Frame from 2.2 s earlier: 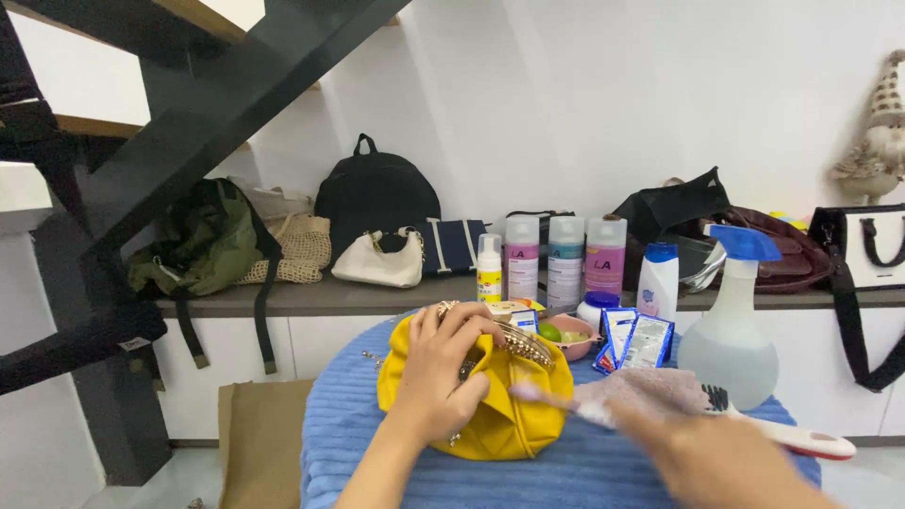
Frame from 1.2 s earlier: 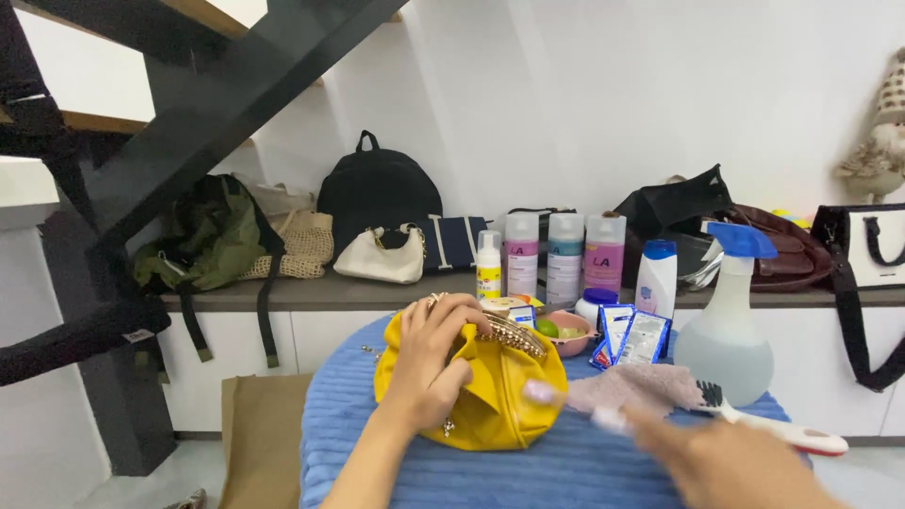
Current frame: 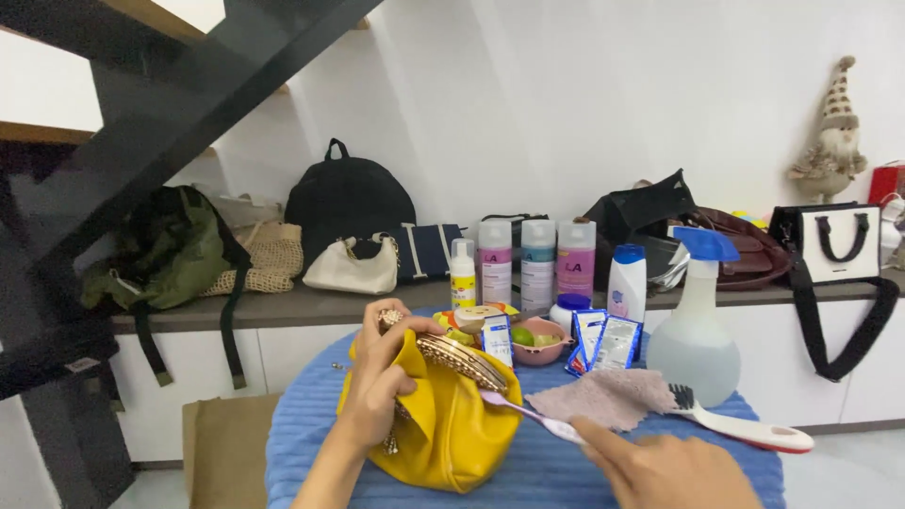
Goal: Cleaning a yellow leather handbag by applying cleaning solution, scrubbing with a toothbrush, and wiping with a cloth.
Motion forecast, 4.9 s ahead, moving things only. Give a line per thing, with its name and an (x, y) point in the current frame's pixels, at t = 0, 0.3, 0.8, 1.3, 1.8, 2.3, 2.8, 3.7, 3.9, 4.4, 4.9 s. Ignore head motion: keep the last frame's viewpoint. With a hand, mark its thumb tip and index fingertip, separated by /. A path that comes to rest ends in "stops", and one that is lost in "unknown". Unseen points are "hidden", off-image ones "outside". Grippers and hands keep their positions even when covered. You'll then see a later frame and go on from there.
purple and white toothbrush: (552, 424) (548, 412) (542, 404) (501, 380) (542, 388) (543, 410) (536, 400) (554, 437) (537, 428) (556, 455) (571, 464)
right hand: (588, 459)/(576, 421) (623, 439)/(564, 391) (593, 437)/(563, 398) (536, 363)/(520, 358) (567, 409)/(560, 381) (570, 435)/(562, 405) (566, 427)/(558, 405) (579, 455)/(580, 456) (558, 452)/(562, 440) (579, 480)/(571, 469) (599, 488)/(603, 506)

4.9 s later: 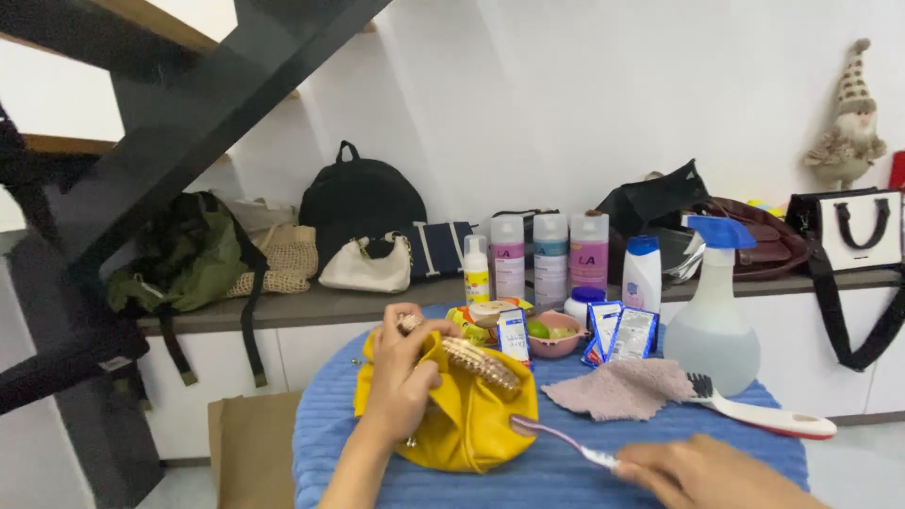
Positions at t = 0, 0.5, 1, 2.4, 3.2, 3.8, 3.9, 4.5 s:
yellow leather handbag: (452, 404) (451, 401) (450, 400) (448, 408) (460, 389) stops
purple and white toothbrush: (587, 452) (590, 409) (569, 422) (559, 394) (547, 445) (557, 415) (552, 420) (598, 416)
left hand: (433, 375)/(456, 340) (434, 370)/(453, 338) (429, 375)/(452, 340) (429, 379)/(450, 350) (462, 327)/(461, 337) (479, 318)/(477, 334) (480, 318)/(481, 331) (475, 329)/(479, 326)
right hand: (616, 475)/(620, 493) (619, 436)/(637, 431) (612, 448)/(615, 442) (576, 388)/(560, 392) (589, 464)/(567, 430) (592, 434)/(591, 417) (583, 443)/(584, 426) (636, 429)/(620, 409)

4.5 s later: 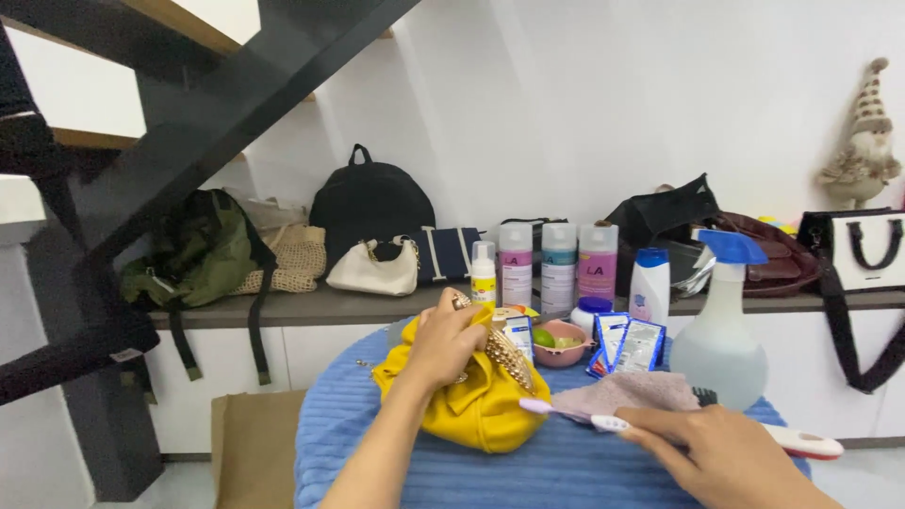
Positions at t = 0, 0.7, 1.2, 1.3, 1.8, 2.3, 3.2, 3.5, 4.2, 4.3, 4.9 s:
yellow leather handbag: (467, 387) (411, 411) (412, 420) (410, 419) (411, 423) (425, 430) (410, 409) (410, 414) (403, 417) (404, 421) (391, 419)
purple and white toothbrush: (597, 420) (522, 419) (529, 452) (515, 447) (502, 450) (538, 477) (527, 390) (472, 418) (471, 418) (460, 421) (496, 454)
left hand: (480, 331)/(483, 329) (377, 370)/(410, 360) (377, 386)/(408, 374) (375, 383)/(405, 373) (386, 383)/(405, 376) (406, 392)/(427, 384) (371, 364)/(392, 358) (368, 369)/(390, 364) (354, 370)/(379, 371) (351, 370)/(375, 373) (331, 374)/(360, 375)
right hand: (633, 433)/(619, 414) (544, 439)/(535, 416) (554, 484)/(551, 455) (538, 486)/(535, 444) (509, 492)/(530, 468) outside/(588, 507) (558, 418)/(553, 417) (493, 440)/(492, 450) (491, 439)/(499, 460) (477, 443)/(488, 467) (510, 468)/(529, 491)

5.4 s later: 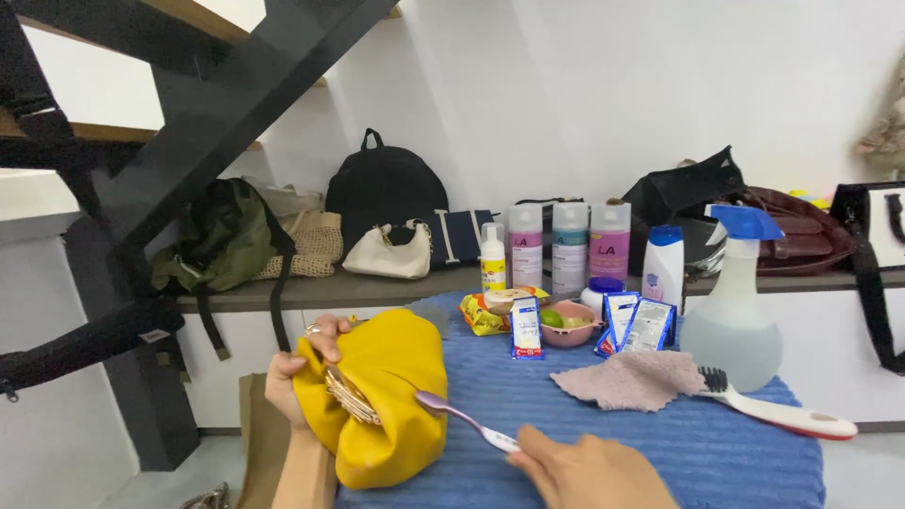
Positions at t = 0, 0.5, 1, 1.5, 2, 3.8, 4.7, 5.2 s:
yellow leather handbag: (376, 396) (361, 398) (362, 392) (453, 374) (479, 400) (470, 382) (458, 370) (462, 367)
purple and white toothbrush: (491, 436) (479, 446) (436, 421) (559, 392) (506, 411) (509, 410) (510, 417) (465, 491)
left hand: (298, 361)/(326, 361) (288, 358)/(314, 360) (273, 367)/(300, 364) (369, 312)/(390, 326) (409, 317)/(422, 340) (387, 322)/(401, 338) (376, 325)/(384, 343) (373, 322)/(381, 339)
right hand: (505, 456)/(535, 468) (497, 470)/(526, 466) (453, 445)/(484, 452) (583, 416)/(579, 401) (546, 450)/(514, 407) outside/(507, 404) (574, 472)/(524, 404) outside/(482, 459)

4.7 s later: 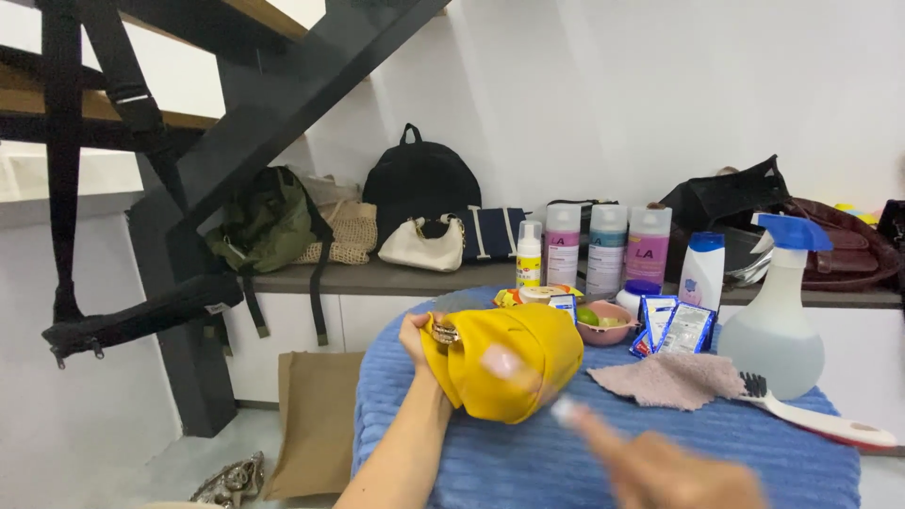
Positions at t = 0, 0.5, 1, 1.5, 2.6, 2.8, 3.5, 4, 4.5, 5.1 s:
yellow leather handbag: (502, 361) (506, 358) (499, 357) (488, 345) (490, 342) (485, 342) (503, 358) (485, 345) (481, 313) (568, 322)
purple and white toothbrush: (559, 406) (513, 469) (551, 409) (563, 377) (535, 385) (556, 357) (552, 400) (632, 326) (572, 353) (703, 379)
left hand: (426, 314)/(434, 331) (424, 311)/(432, 327) (421, 312)/(429, 328) (417, 314)/(425, 329) (412, 317)/(422, 330) (410, 318)/(422, 330) (418, 313)/(428, 324) (408, 318)/(415, 331) (403, 304)/(423, 294) (535, 245)/(525, 280)
right hand: (617, 460)/(573, 395) outside/(527, 443) (573, 505)/(548, 424) (592, 444)/(558, 386) (564, 466)/(535, 397) (588, 422)/(552, 379) (623, 446)/(574, 392) (671, 390)/(626, 344) (628, 404)/(590, 347) (743, 419)/(719, 382)

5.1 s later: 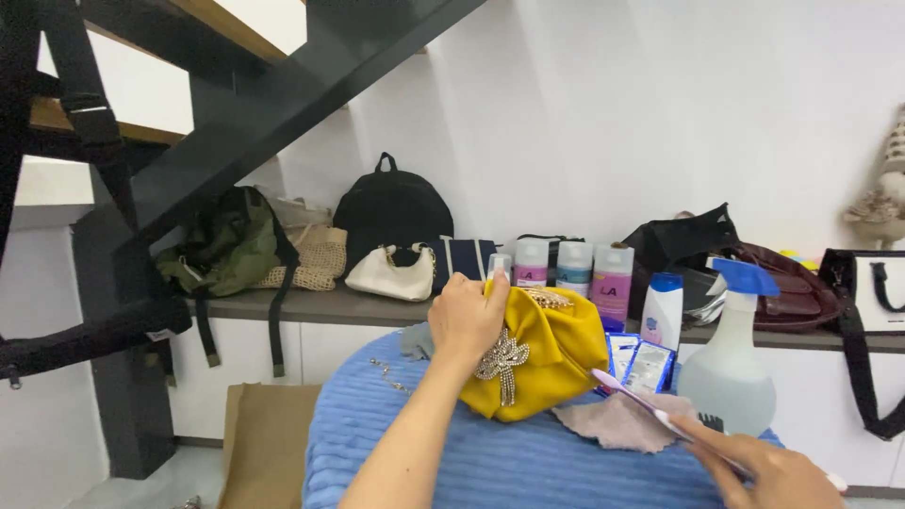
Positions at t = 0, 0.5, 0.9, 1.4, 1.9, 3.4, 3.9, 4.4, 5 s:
yellow leather handbag: (530, 353) (535, 358) (531, 355) (540, 369) (525, 417) (502, 412) (473, 429) (510, 418) (500, 431)
purple and white toothbrush: (658, 413) (653, 403) (657, 393) (657, 391) (624, 390) (596, 363) (581, 359) stops
pale pink cloth: (622, 423) (622, 423) (622, 423) (622, 423) (622, 423) (622, 423) (515, 397) (597, 366) (558, 421)
left hand: (499, 275)/(489, 310) (503, 282)/(490, 325) (498, 279)/(489, 323) (498, 280)/(485, 320) (496, 334)/(490, 352) (461, 334)/(474, 347) (486, 333)/(482, 356) (479, 330)/(480, 354) (503, 350)/(505, 359)
right hand: (696, 453)/(673, 416) (686, 437)/(665, 398) (700, 436)/(670, 388) (691, 432)/(665, 390) (672, 436)/(640, 392) (636, 400)/(648, 412) (523, 437)/(500, 415) (616, 420)/(566, 380) (574, 482)/(550, 431)

